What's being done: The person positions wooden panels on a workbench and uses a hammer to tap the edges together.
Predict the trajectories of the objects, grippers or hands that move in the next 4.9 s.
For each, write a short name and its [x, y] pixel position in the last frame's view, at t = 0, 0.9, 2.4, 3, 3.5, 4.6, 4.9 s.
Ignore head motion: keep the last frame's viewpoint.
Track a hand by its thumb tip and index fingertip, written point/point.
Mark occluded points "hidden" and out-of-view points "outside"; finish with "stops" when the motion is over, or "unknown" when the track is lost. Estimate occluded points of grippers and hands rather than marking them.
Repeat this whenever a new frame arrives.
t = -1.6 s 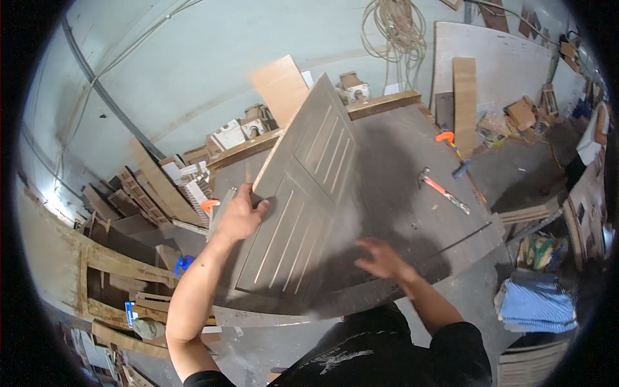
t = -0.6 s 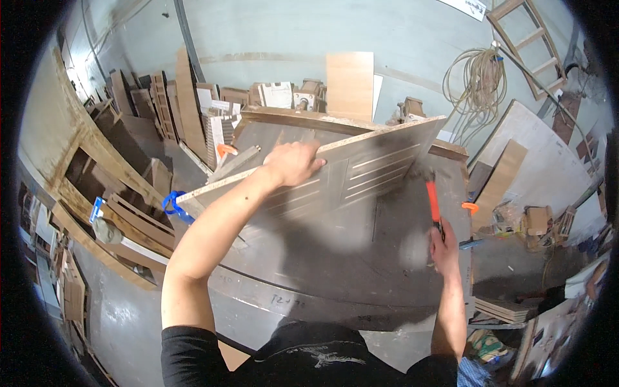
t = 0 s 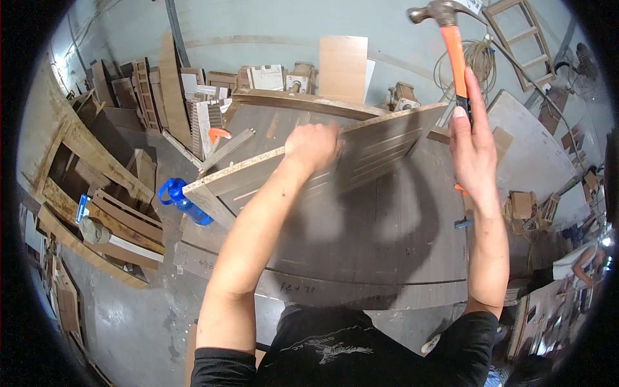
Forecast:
slotted wooden door panel: [329, 172] [326, 170] [328, 181] [352, 201] [344, 181] [342, 187] [343, 187]
claw hammer with orange handle: [458, 75] [460, 77] [430, 266] stops
left hand: [342, 144]/[329, 136] [343, 143]/[331, 134] [239, 200]/[230, 207] [289, 271]/[279, 256] [300, 237]/[290, 220] [290, 226]/[287, 219] [309, 172]/[299, 156]
right hand: [444, 121]/[447, 86] [442, 120]/[449, 88] [341, 263]/[349, 260] [393, 266]/[403, 257] [377, 232]/[389, 221] [378, 238]/[387, 227] [379, 193]/[391, 180]

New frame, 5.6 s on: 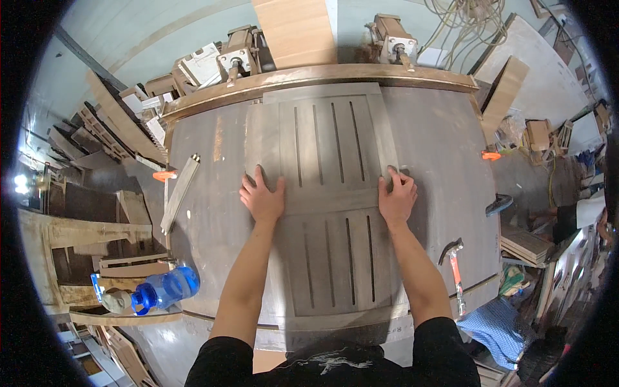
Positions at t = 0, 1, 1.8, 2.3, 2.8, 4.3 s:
slotted wooden door panel: [331, 200] [331, 202] [336, 206] [360, 236] [257, 381] [278, 276]
right hand: [383, 181]/[392, 168] [382, 182]/[392, 170] [391, 279]/[414, 263] [458, 300]/[466, 281] [339, 364]/[338, 345] [382, 326]/[384, 321]

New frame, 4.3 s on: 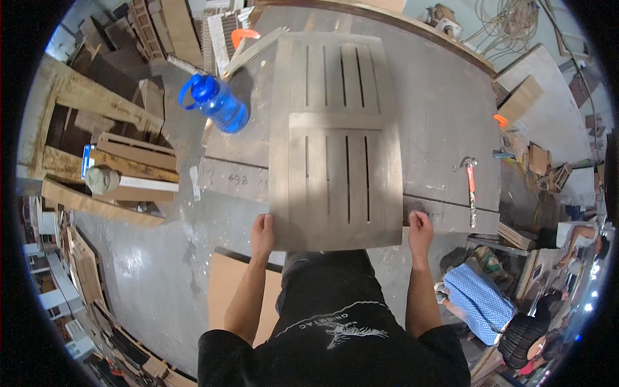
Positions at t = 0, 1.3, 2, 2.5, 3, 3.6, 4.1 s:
slotted wooden door panel: [336, 131] [417, 53] [405, 42] [426, 57] [432, 82] [428, 79] [432, 88]
left hand: [269, 213]/[273, 218] [288, 45]/[289, 41] [251, 16]/[277, 9] [244, 27]/[277, 12] [223, 40]/[257, 16] [209, 60]/[244, 32] [215, 54]/[253, 29]
right hand: [412, 214]/[413, 212] [473, 153]/[480, 147] [557, 177]/[539, 141] [532, 137]/[496, 108] [550, 139]/[519, 104] [543, 150]/[514, 115] [544, 145]/[521, 112]

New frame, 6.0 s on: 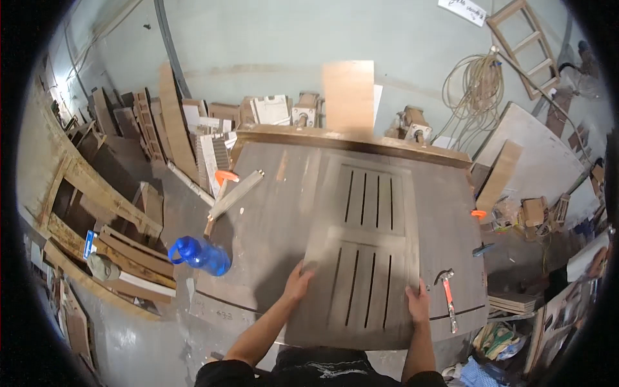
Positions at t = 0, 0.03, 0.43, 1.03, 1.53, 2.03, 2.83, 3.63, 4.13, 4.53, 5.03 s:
slotted wooden door panel: [365, 242] [366, 238] [360, 222] [358, 225] [354, 226] [357, 226] [357, 226] [357, 226] [355, 227] [348, 233] [358, 231]
claw hammer with orange handle: [450, 298] [450, 298] [450, 298] [450, 298] [450, 298] [450, 298] [450, 298] [450, 298] [450, 298] [450, 298] [441, 263]
left hand: [310, 270]/[311, 259] [313, 267]/[313, 257] [321, 263]/[308, 246] [314, 271]/[307, 256] [320, 213]/[306, 198] [321, 209]/[306, 195] [321, 209]/[307, 195] [321, 209]/[307, 195] [319, 209]/[305, 194] [310, 233]/[297, 215] [324, 236]/[325, 218]
right hand: [407, 288]/[416, 276] [408, 283]/[417, 272] [396, 260]/[410, 250] [398, 266]/[404, 256] [395, 227]/[405, 214] [396, 222]/[404, 214] [396, 223]/[404, 215] [396, 223]/[404, 214] [394, 225]/[403, 216] [426, 264]/[437, 253] [440, 272]/[444, 265]

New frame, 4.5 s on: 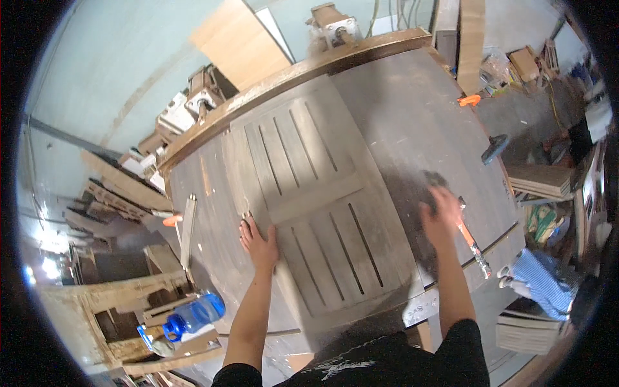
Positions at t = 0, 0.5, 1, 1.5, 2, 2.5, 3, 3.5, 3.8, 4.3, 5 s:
slotted wooden door panel: [317, 201] [324, 197] [320, 200] [325, 198] [320, 194] [317, 194] [241, 185] [223, 187] [208, 193] [206, 206] [211, 215]
claw hammer with orange handle: [469, 239] [448, 200] [420, 185] [442, 170] [444, 173] [444, 173] [444, 173] [434, 184] [486, 231] [504, 256] [484, 292]
left hand: [273, 226]/[250, 215] [287, 226]/[276, 206] [286, 226]/[275, 207] [288, 223]/[276, 206] [274, 219]/[259, 212] [216, 219]/[227, 213] [134, 293]/[139, 249] [126, 302]/[132, 256] [117, 307]/[123, 261] [119, 314]/[122, 269] [118, 316]/[122, 269]
right hand: [427, 208]/[437, 189] [450, 212]/[454, 197] [425, 193]/[423, 179] [439, 183]/[444, 166] [380, 196]/[394, 181] [429, 191]/[428, 181] [431, 190]/[426, 174] [433, 193]/[431, 189] [484, 247]/[484, 215] [481, 281]/[488, 244] [474, 310]/[482, 274]

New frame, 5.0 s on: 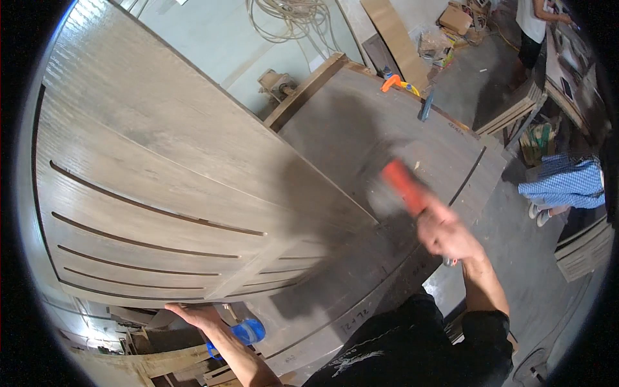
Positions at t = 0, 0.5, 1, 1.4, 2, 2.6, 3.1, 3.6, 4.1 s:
slotted wooden door panel: [222, 232] [222, 232] [236, 216] [249, 211] [271, 241] [270, 254] [261, 288] [263, 308] [301, 273]
claw hammer with orange handle: [414, 200] [397, 194] [388, 180] [378, 197] [378, 197] [378, 197] [378, 197] [378, 197] hidden
left hand: [161, 307]/[168, 283] [164, 307]/[170, 284] [203, 305]/[206, 285] [260, 290]/[264, 291] [254, 309]/[263, 299] [254, 310]/[267, 309] [299, 290]/[324, 270] [294, 312]/[300, 308] [236, 297]/[222, 289]
right hand: [422, 222]/[411, 191] [412, 212]/[400, 178] [384, 195]/[383, 176] [360, 213]/[357, 203] [377, 252]/[380, 234] [385, 292]/[393, 267] [335, 339]/[344, 318] [298, 302]/[297, 278] [356, 240]/[354, 219]

